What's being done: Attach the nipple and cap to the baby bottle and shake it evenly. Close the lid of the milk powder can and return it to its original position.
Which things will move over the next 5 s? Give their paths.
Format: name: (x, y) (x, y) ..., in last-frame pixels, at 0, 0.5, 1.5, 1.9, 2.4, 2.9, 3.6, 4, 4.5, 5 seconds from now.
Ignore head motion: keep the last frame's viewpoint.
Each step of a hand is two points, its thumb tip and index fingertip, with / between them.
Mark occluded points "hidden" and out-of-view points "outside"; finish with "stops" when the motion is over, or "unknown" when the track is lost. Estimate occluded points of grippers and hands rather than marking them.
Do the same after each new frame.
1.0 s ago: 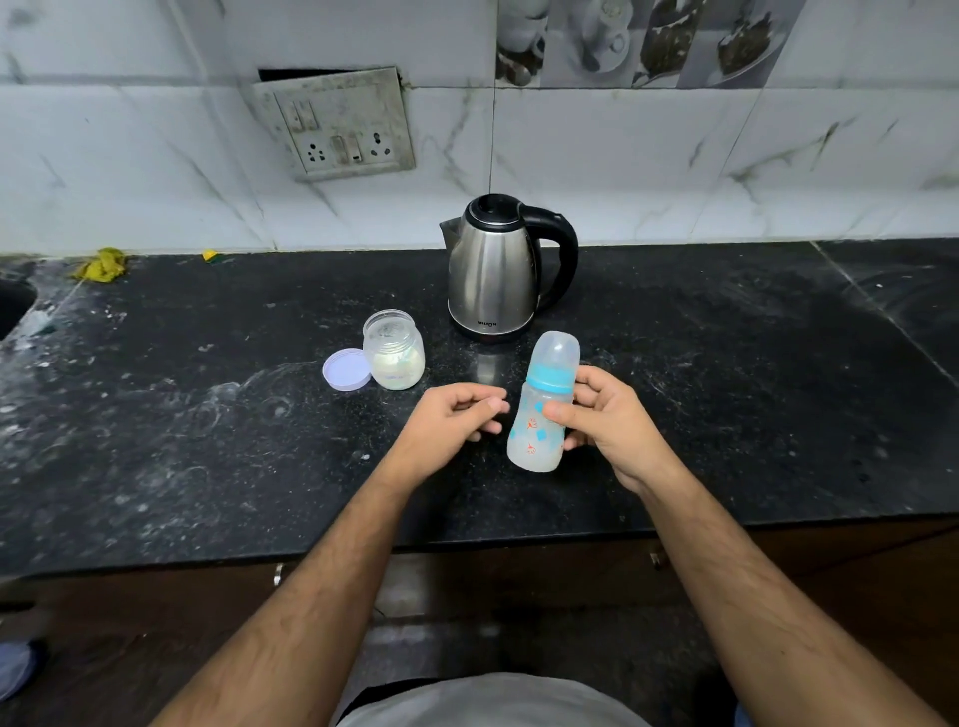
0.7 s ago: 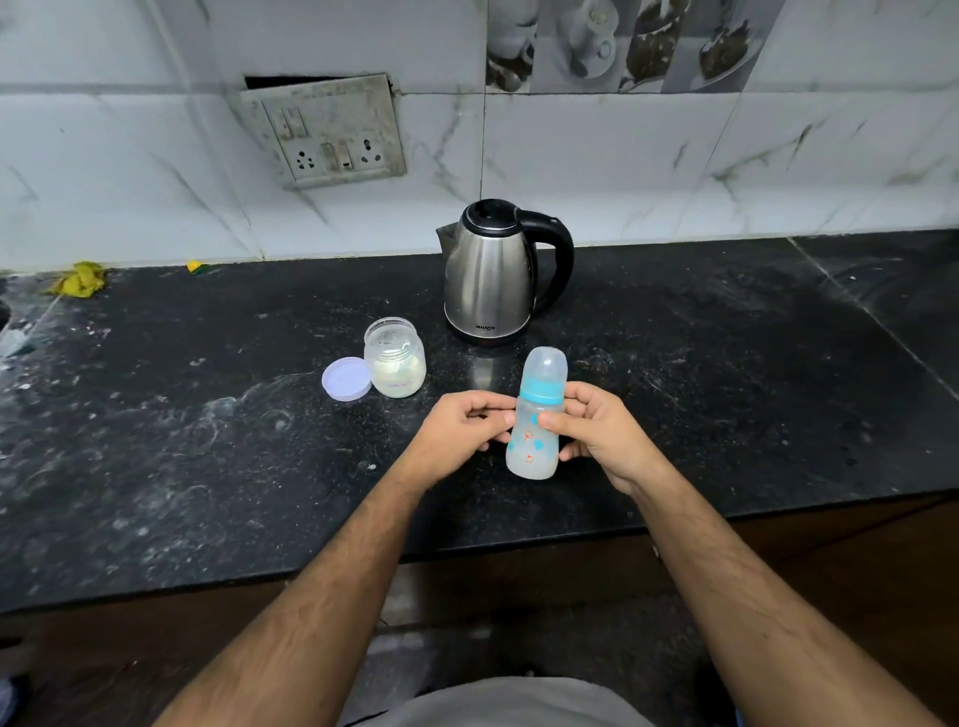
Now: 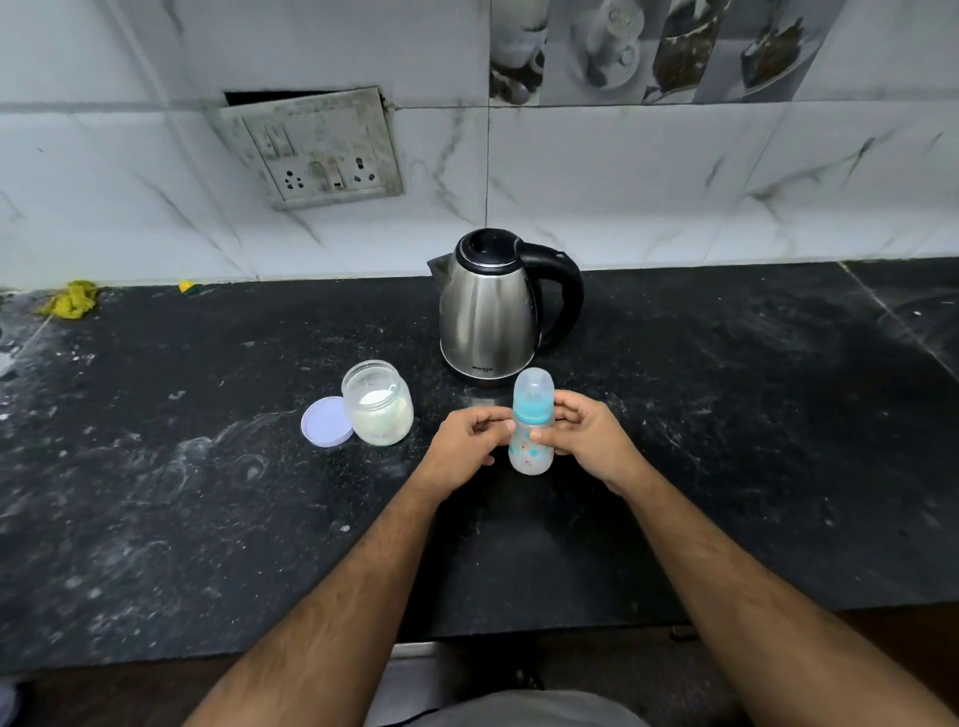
baby bottle with blue collar: (532, 421) (539, 373) stops
clear milk powder jar: (378, 403) (378, 403) (378, 403) (378, 403) (378, 403) (374, 402) (403, 418) (409, 412) (405, 421) (403, 429)
lavender jar lid: (327, 421) (327, 421) (327, 421) (327, 421) (330, 420) (335, 420) (377, 352) (393, 357) (393, 367) (394, 375)
left hand: (512, 424)/(522, 414) (522, 398)/(531, 369) (482, 444)/(487, 422) (369, 470)/(379, 456) (338, 448)/(317, 386) (342, 442)/(331, 386) (379, 351)/(359, 337) (397, 377)/(375, 346) (396, 385)/(375, 344) (392, 400)/(379, 346)
right hand: (532, 441)/(531, 403) (545, 394)/(538, 356) (527, 442)/(538, 426) (430, 450)/(439, 431) (361, 445)/(413, 372) (353, 441)/(387, 384) (379, 441)/(420, 391) (379, 426)/(426, 383) (373, 440)/(417, 382) (371, 444)/(417, 384)

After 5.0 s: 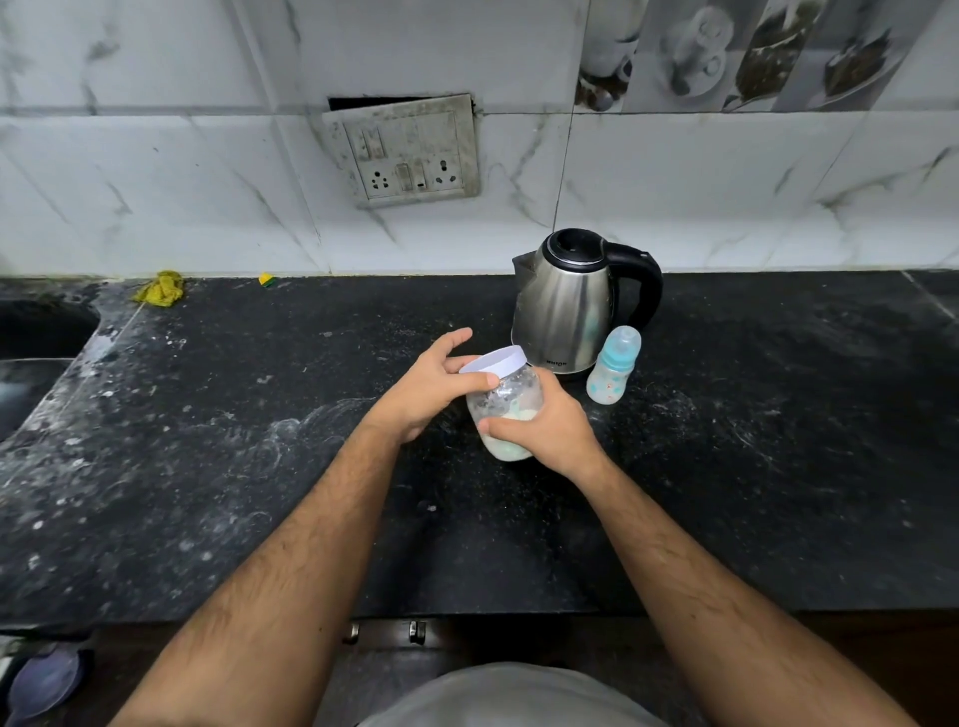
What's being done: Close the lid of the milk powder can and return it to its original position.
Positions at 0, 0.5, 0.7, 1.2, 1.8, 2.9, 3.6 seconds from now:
clear milk powder jar: (505, 412) (511, 402) (506, 405) (507, 406) (505, 424) (529, 389) (528, 383)
lavender jar lid: (493, 363) (504, 352) (499, 357) (498, 349) (501, 370) (530, 360) (528, 357)
left hand: (497, 385)/(474, 335) (481, 365)/(455, 332) (490, 362)/(471, 330) (525, 357)/(499, 313) (522, 370)/(493, 331) (512, 370)/(514, 353) (506, 381)/(483, 354)
right hand: (480, 424)/(512, 372) (484, 413)/(521, 366) (478, 415)/(519, 368) (478, 417)/(517, 361) (483, 443)/(508, 388) (533, 413)/(544, 368) (535, 413)/(552, 362)

